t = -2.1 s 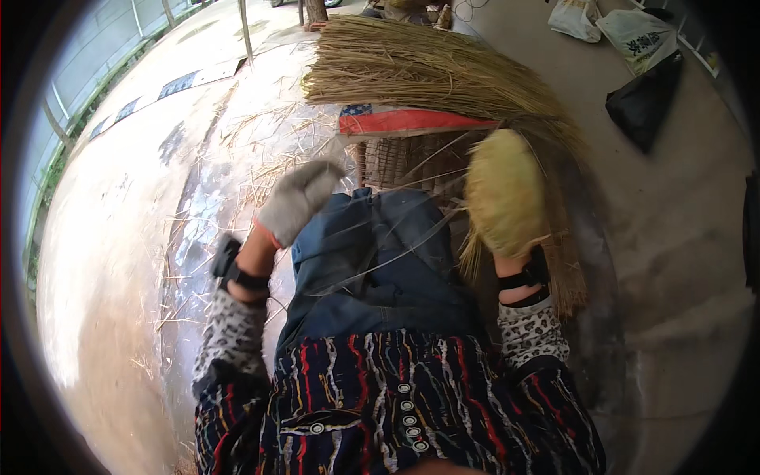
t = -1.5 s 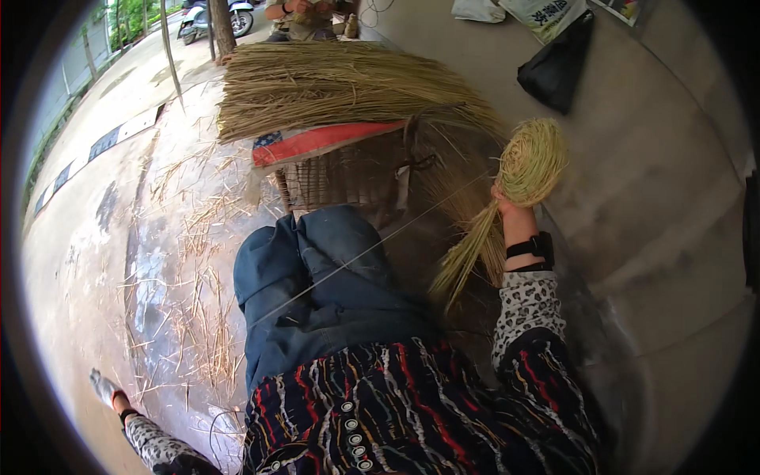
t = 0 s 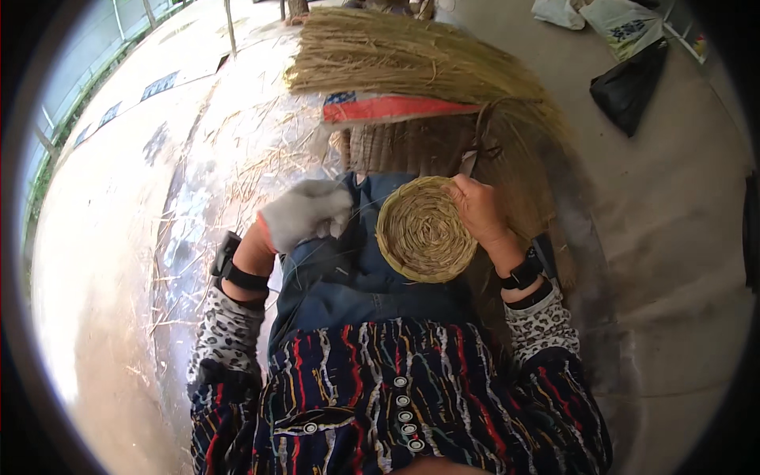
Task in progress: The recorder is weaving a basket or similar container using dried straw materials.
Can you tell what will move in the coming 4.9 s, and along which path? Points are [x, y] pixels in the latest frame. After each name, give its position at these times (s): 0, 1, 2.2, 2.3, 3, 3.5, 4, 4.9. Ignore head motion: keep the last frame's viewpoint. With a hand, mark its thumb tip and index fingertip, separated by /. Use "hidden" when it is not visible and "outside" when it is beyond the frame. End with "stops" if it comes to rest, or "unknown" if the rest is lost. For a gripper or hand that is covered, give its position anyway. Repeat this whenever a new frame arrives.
round woven straw basket: [426, 229] [407, 226] [405, 223] [402, 226] [383, 241] [379, 245] stops
metal needle with thread: hidden [350, 171] hidden hidden [327, 184] [360, 199] hidden hidden
left hand: [346, 203]/[343, 219] [358, 181]/[354, 189] [266, 154]/[275, 160] [217, 170]/[225, 177] [333, 202]/[331, 186] [363, 218]/[354, 214] [353, 233]/[337, 227] [351, 239]/[340, 236]
right hand: [444, 189]/[451, 182] [425, 176]/[435, 179] [429, 177]/[434, 181] [428, 179]/[433, 182] [399, 194]/[409, 194] [399, 205]/[411, 204] stops

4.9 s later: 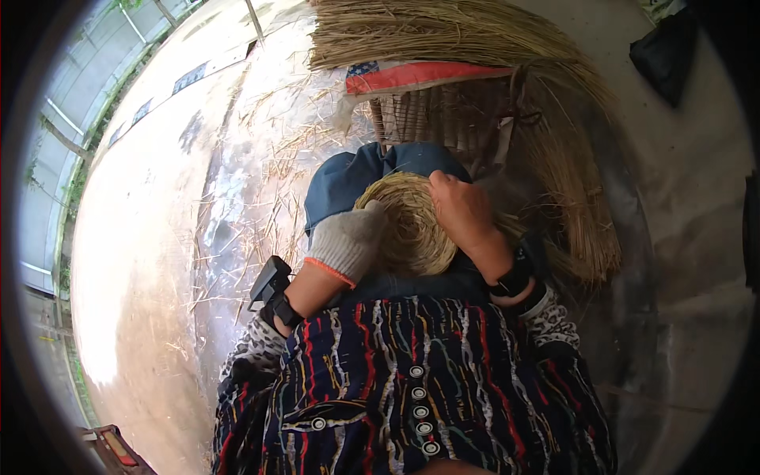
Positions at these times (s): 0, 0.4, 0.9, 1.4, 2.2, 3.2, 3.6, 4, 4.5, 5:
round woven straw basket: [406, 224] [406, 224] [424, 245] [413, 225] [432, 231] [447, 201] [533, 180] [504, 191] [439, 216] [424, 232]
metal needle with thread: hidden hidden hidden [433, 153] [423, 157] hidden hidden hidden [389, 172] [188, 142]
left hand: [383, 220]/[373, 217] [378, 219]/[373, 216] [411, 199]/[404, 172] [358, 184]/[371, 184] [423, 239]/[425, 214] [367, 158]/[374, 157] [183, 234]/[185, 228] [384, 171]/[404, 155] [365, 205]/[361, 213] [192, 148]/[195, 158]
right hand: [428, 186]/[439, 187] [426, 187]/[438, 188] [422, 190]/[429, 188] [445, 186]/[453, 183] [416, 197]/[442, 187] [457, 153]/[459, 147] [572, 171]/[548, 142] [533, 169]/[484, 136] [447, 175]/[465, 174] [433, 191]/[451, 191]

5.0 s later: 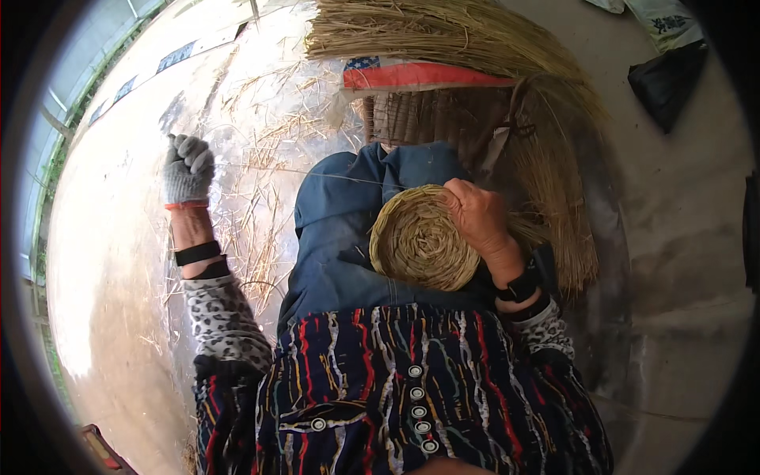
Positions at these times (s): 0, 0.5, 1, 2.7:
round woven straw basket: [424, 237] [425, 232] [437, 220] [395, 241]
metal needle with thread: [167, 128] [165, 188] hidden hidden
left hand: [172, 135]/[175, 147] [177, 194]/[184, 204] [185, 219]/[190, 218] [384, 194]/[388, 192]
right hand: [436, 196]/[452, 196] [454, 197]/[463, 200] [471, 184]/[480, 191] [466, 155]/[470, 146]

